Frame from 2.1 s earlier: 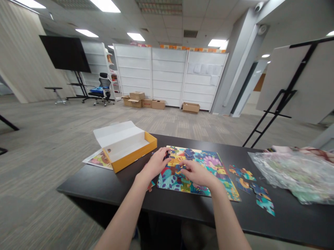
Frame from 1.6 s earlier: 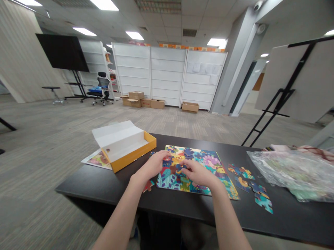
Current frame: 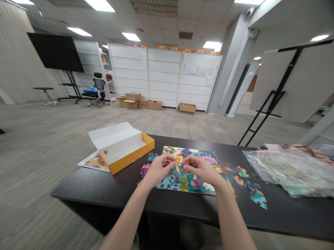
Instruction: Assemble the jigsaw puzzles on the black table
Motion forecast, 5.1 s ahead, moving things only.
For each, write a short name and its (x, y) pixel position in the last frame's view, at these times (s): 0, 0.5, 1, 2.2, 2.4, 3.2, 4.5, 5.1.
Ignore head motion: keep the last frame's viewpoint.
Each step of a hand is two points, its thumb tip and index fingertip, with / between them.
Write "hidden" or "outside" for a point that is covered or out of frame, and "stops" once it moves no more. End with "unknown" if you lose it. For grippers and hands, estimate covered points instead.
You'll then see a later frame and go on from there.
dark blue puzzle piece: (186, 153) (186, 153) (186, 153) (186, 153) (186, 153) (186, 153) (185, 154) (187, 145)
teal and blue patterned puzzle piece: (180, 163) (178, 167) (195, 146) (199, 152) (198, 152) (199, 153) hidden hidden
left hand: (177, 163)/(176, 162) (176, 165)/(172, 162) (174, 162)/(171, 158) (171, 165)/(174, 163) (165, 160)/(167, 160) (158, 160)/(160, 160) (163, 166)/(165, 164) (163, 164)/(166, 162)
right hand: (182, 167)/(183, 166) (179, 175)/(175, 163) (196, 147)/(196, 145) (196, 153)/(195, 153) (196, 153)/(194, 152) (199, 154)/(195, 153) (185, 159)/(184, 150) (189, 146)/(190, 145)

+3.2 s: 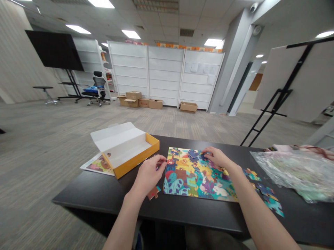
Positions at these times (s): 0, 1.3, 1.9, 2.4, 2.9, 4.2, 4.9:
dark blue puzzle piece: (193, 155) (192, 156) (196, 147) (178, 161) (136, 172) (135, 179) (135, 179)
purple and pink puzzle piece: (151, 173) (151, 173) (151, 173) (151, 173) (151, 173) (181, 169) (198, 163)
left hand: (165, 163)/(167, 163) (171, 169)/(172, 167) (171, 167)/(174, 165) (177, 165)/(176, 158) (134, 170)/(137, 164) (180, 168)/(178, 158) (195, 165)/(191, 158)
right hand: (206, 155)/(202, 154) (192, 161)/(190, 151) (197, 148)/(198, 147) (179, 165)/(177, 154) (182, 159)/(181, 151) (204, 148)/(200, 143) (202, 162)/(199, 161)

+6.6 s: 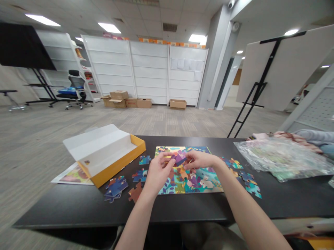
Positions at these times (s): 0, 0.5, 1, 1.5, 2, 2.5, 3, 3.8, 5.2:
purple and pink puzzle piece: (179, 158) (178, 156) (179, 157) (180, 157) (208, 155) (212, 163) (211, 166) (213, 166) hidden
left hand: (177, 160)/(174, 156) (177, 160)/(172, 154) (178, 161)/(176, 158) (180, 162)/(175, 160) (178, 165)/(178, 162) (179, 167)/(181, 167) (178, 168)/(180, 166) (181, 182)/(182, 169) (160, 174)/(163, 168)
right hand: (184, 170)/(187, 168) (187, 166)/(186, 164) (185, 171)/(184, 167) (185, 161)/(183, 158) (210, 154)/(210, 152) (214, 162)/(214, 159) (212, 164)/(210, 161) (210, 156)/(210, 157) (186, 159)/(183, 157)

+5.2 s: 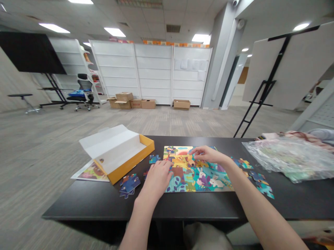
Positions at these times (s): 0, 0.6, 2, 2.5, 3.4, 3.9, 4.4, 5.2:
left hand: (170, 172)/(173, 167) (170, 174)/(170, 170) (170, 175)/(171, 173) (170, 175)/(170, 173) (184, 176)/(184, 177) (182, 176)/(184, 176) (184, 188)/(175, 167) (185, 190)/(180, 173)
right hand: (194, 158)/(191, 156) (188, 157)/(188, 154) (194, 165)/(194, 161) (193, 171)/(192, 167) (192, 167)/(192, 164) (192, 168)/(192, 168) (191, 176)/(189, 169) (190, 178)/(187, 169)

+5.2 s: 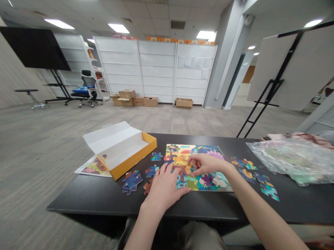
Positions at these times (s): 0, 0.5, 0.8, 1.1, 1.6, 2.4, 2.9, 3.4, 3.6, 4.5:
reddish-brown puzzle piece: (148, 187) (148, 187) (148, 187) (148, 187) (148, 187) (148, 187) (148, 187) (148, 187) (152, 190) (161, 168)
left hand: (187, 189)/(182, 171) (187, 189)/(187, 173) (186, 188)/(187, 174) (187, 187)/(186, 174) (188, 187)/(185, 175) (177, 174)/(177, 166) (156, 173)/(155, 167) (150, 170)/(155, 162) (150, 178)/(151, 171) (160, 166)/(156, 162)
right hand: (193, 177)/(190, 168) (194, 177)/(191, 168) (194, 176)/(192, 168) (193, 172)/(191, 168) (193, 165)/(192, 166) (192, 171)/(198, 170) (191, 159)/(194, 161) stops

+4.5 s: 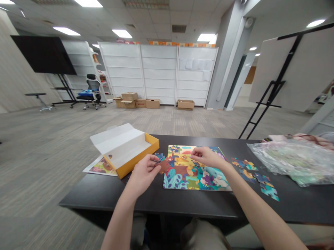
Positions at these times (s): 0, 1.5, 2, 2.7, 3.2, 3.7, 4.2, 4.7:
dark blue puzzle piece: hidden hidden hidden hidden (139, 177) (143, 175) (166, 170) (171, 167)
reddish-brown puzzle piece: (164, 167) (178, 160) (181, 165) stops
left hand: (163, 166)/(158, 162) (177, 175)/(175, 170) (179, 175)/(176, 167) (142, 168)/(144, 164) (135, 186)/(137, 172) (141, 182)/(139, 174) (164, 176)/(169, 167) (167, 166)/(173, 160)
right hand: (190, 157)/(194, 160) (180, 159)/(176, 155) (180, 162)/(177, 160) (181, 155)/(179, 156) (180, 156)/(179, 158) (181, 157)/(179, 159) (170, 164)/(167, 160) (174, 172)/(175, 169)

